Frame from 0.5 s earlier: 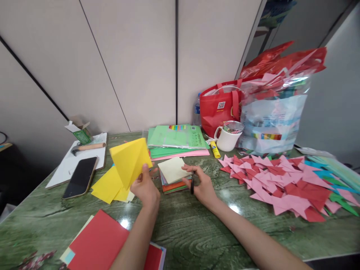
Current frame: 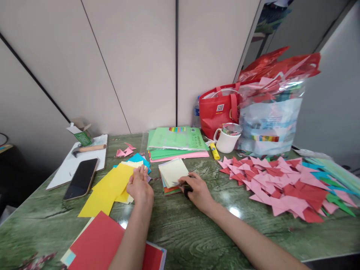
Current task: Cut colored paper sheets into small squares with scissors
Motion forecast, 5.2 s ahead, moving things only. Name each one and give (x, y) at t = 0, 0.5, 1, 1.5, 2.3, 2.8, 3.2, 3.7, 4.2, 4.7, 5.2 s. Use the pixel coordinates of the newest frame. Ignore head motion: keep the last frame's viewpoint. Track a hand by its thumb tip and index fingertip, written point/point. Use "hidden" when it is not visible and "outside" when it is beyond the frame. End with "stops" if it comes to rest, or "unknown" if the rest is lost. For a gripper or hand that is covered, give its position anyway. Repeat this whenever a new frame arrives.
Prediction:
black-handled scissors: (185, 188) (208, 163) (210, 170) (196, 180) (193, 181) (179, 200) (180, 196) (185, 190) stops
cream paper sheet: (173, 172) (185, 162) (187, 164) (171, 165) (175, 162) (157, 156) (166, 160) (171, 163) (167, 165) stops
left hand: (137, 169)/(135, 173) (162, 164)/(164, 164) (187, 174)/(189, 177) (167, 170)/(173, 161) (176, 170)/(172, 162) (161, 163)/(160, 162) (168, 164)/(166, 160) (175, 169)/(174, 167) (174, 169)/(172, 169) (174, 171)/(176, 174) (174, 171)/(175, 174)
right hand: (185, 185)/(179, 182) (197, 161)/(203, 158) (202, 162)/(205, 161) (199, 179)/(192, 173) (195, 177)/(184, 174) (172, 217)/(170, 201) (173, 205)/(173, 199) (176, 196)/(178, 190) (179, 195)/(178, 190) (176, 197)/(176, 189) (176, 197)/(177, 190)

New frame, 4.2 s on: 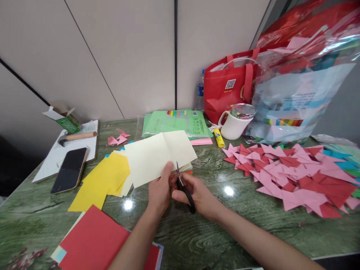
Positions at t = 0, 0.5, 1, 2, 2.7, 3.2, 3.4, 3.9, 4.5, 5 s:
left hand: (169, 162)/(168, 161) (171, 164)/(173, 167) (170, 164)/(171, 167) (170, 165)/(173, 168) (169, 164)/(171, 164) (168, 164)/(170, 164) (169, 164)/(170, 163) (169, 165)/(170, 164) (167, 164)/(164, 159) (165, 164)/(158, 159)
right hand: (175, 198)/(175, 188) (171, 199)/(172, 186) (172, 199)/(173, 187) (169, 199)/(175, 190) (168, 199)/(172, 188) (168, 198)/(172, 190) (168, 198)/(173, 190) (169, 196)/(174, 192) stops

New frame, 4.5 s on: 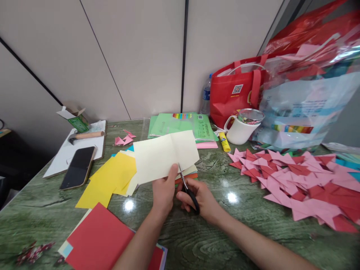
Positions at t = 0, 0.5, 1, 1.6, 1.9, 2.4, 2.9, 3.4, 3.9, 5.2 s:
black-handled scissors: (187, 189) (189, 187) (189, 187) (189, 188) (189, 187) (189, 188) (190, 187) (191, 187) (192, 187) (198, 187)
cream paper sheet: (168, 156) (170, 159) (171, 159) (172, 160) (172, 159) (172, 159) (172, 160) (174, 160) (174, 160) (154, 153)
left hand: (173, 165)/(170, 160) (171, 165)/(164, 161) (172, 165)/(165, 160) (172, 165)/(166, 160) (171, 165)/(166, 160) (172, 165)/(165, 161) (173, 166)/(168, 162) (176, 167)/(169, 162) (176, 167)/(170, 162) (152, 157)/(153, 158)
right hand: (176, 193)/(181, 196) (176, 195)/(179, 188) (177, 195)/(179, 188) (177, 191)/(180, 189) (178, 191)/(181, 190) (178, 190)/(182, 192) (178, 189)/(180, 187) (178, 189)/(181, 184) (178, 188)/(182, 185) (184, 189)/(185, 184)

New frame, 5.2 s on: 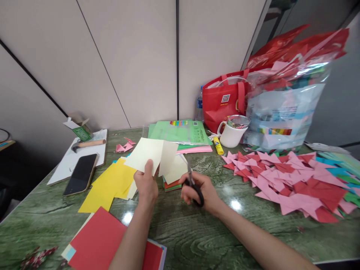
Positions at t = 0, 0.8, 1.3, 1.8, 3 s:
black-handled scissors: (192, 184) (208, 169) (202, 174) (182, 190) (185, 187)
cream paper sheet: (154, 156) (180, 175) (173, 160) (157, 160) (166, 161)
left hand: (152, 160)/(152, 161) (178, 171)/(178, 164) (174, 166)/(166, 159) (163, 161)/(158, 157) (170, 165)/(163, 161)
right hand: (180, 187)/(181, 183) (199, 161)/(201, 158) (190, 170)/(194, 166) (176, 204)/(175, 194) (178, 203)/(176, 188)

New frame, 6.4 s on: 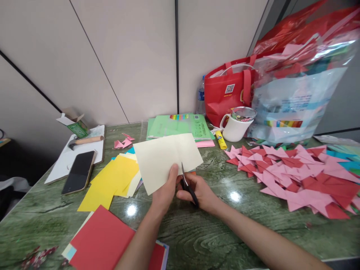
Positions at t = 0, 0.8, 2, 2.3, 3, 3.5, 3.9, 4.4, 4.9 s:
cream paper sheet: (168, 160) (168, 159) (169, 160) (169, 161) (171, 160) (171, 160) (170, 159) (174, 160) (176, 160)
left hand: (174, 165)/(169, 160) (173, 165)/(167, 161) (173, 165)/(167, 160) (176, 166)/(169, 160) (176, 166)/(174, 165) (176, 166)/(176, 166) (169, 164)/(163, 158) stops
right hand: (177, 196)/(177, 187) (177, 196)/(179, 188) (175, 194)/(179, 188) (176, 193)/(177, 182) (176, 192)/(180, 189) (176, 191)/(180, 188) (177, 189)/(179, 185) (179, 187)/(181, 180) (179, 189)/(180, 177)

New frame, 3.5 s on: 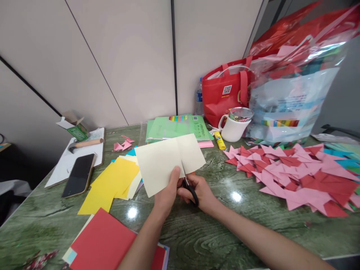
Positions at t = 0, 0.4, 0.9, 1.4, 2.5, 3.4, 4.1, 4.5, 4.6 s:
left hand: (175, 167)/(175, 167) (168, 166)/(163, 160) (172, 168)/(164, 161) (173, 168)/(165, 161) (172, 168)/(166, 161) (173, 168)/(168, 161) (172, 168)/(167, 162) (176, 167)/(179, 160) (174, 166)/(178, 160)
right hand: (175, 192)/(180, 189) (176, 190)/(179, 186) (179, 188)/(180, 181) (179, 189)/(180, 178) (178, 189)/(181, 183) (177, 186)/(182, 186) (178, 186)/(181, 186) (180, 184)/(182, 183) (179, 185)/(181, 182)

